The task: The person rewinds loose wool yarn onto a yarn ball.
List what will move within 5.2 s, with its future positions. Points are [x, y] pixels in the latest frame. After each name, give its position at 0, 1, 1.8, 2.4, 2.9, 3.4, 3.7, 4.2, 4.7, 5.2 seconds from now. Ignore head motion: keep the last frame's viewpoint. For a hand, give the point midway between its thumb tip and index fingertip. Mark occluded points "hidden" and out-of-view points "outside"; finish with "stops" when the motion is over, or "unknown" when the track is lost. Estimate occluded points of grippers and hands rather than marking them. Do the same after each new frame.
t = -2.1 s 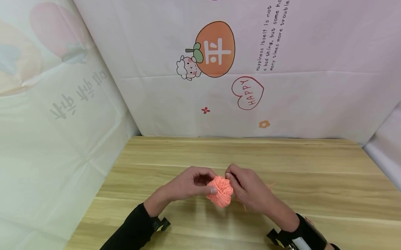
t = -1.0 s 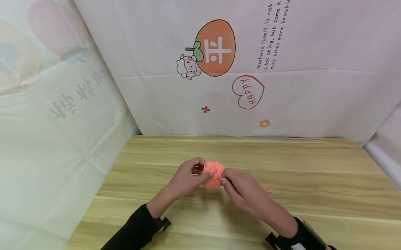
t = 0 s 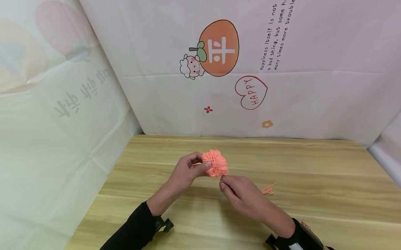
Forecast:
coral wool yarn ball: [215, 163] [222, 186] [220, 182] [216, 172] [216, 165] [221, 176] [223, 185] [223, 194] [221, 192] [217, 180]
left hand: [213, 164] [222, 182] [221, 180] [217, 172] [214, 165] [220, 172] [222, 178] [223, 187] [222, 187] [217, 176]
right hand: [227, 188] [234, 180] [233, 179] [228, 188] [223, 191] [226, 187] [225, 185] [231, 179] [230, 180] [227, 186]

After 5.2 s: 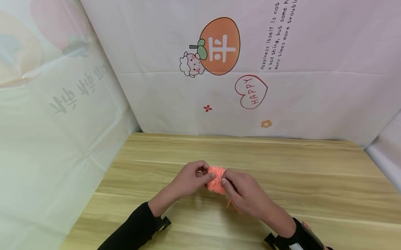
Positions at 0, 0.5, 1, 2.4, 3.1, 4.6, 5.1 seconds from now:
coral wool yarn ball: [216, 180] [215, 168] [214, 163] [221, 202] [216, 183] [222, 184] [224, 195]
left hand: [216, 175] [212, 165] [211, 162] [222, 194] [217, 177] [220, 178] [222, 187]

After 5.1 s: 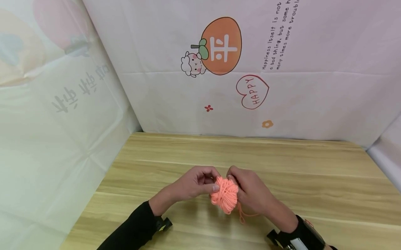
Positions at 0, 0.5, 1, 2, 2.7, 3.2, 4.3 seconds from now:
coral wool yarn ball: [225, 194] [224, 200] [220, 190] [217, 166] [221, 168] [224, 196] [218, 183]
left hand: [223, 187] [223, 191] [220, 184] [214, 165] [216, 166] [223, 187] [217, 178]

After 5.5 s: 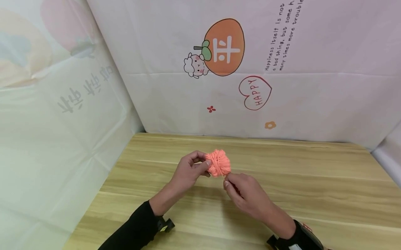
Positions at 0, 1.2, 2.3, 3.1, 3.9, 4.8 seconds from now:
coral wool yarn ball: [218, 163] [226, 199] [221, 195] [218, 172] [218, 163] [224, 188]
left hand: [214, 161] [225, 189] [222, 188] [215, 170] [214, 162] [223, 180]

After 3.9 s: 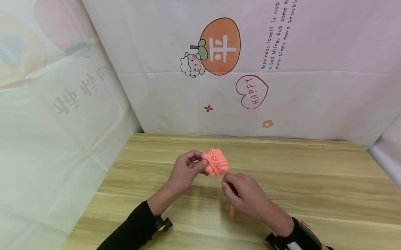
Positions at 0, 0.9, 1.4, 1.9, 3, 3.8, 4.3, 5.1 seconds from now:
coral wool yarn ball: [215, 162] [221, 187] [220, 194] [220, 194] [216, 178] [216, 167] [215, 163] [218, 174]
left hand: [211, 161] [220, 179] [221, 184] [220, 185] [214, 172] [212, 163] [210, 161] [215, 168]
right hand: [228, 188] [226, 186] [232, 182] [234, 179] [232, 184] [228, 190] [225, 187] [223, 182]

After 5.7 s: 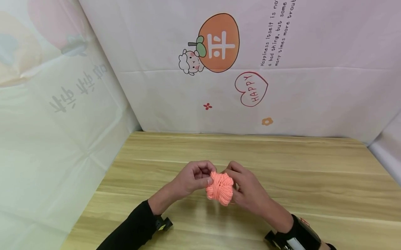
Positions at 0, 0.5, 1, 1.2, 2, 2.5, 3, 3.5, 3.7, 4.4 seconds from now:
coral wool yarn ball: [220, 188] [221, 198] [221, 199] [220, 194] [218, 177] [217, 171] [215, 165] [215, 163] [215, 164] [219, 179]
left hand: [219, 179] [221, 188] [222, 188] [221, 186] [216, 172] [214, 167] [212, 161] [211, 160] [211, 160] [217, 172]
right hand: [224, 182] [230, 177] [232, 175] [233, 176] [232, 179] [229, 182] stops

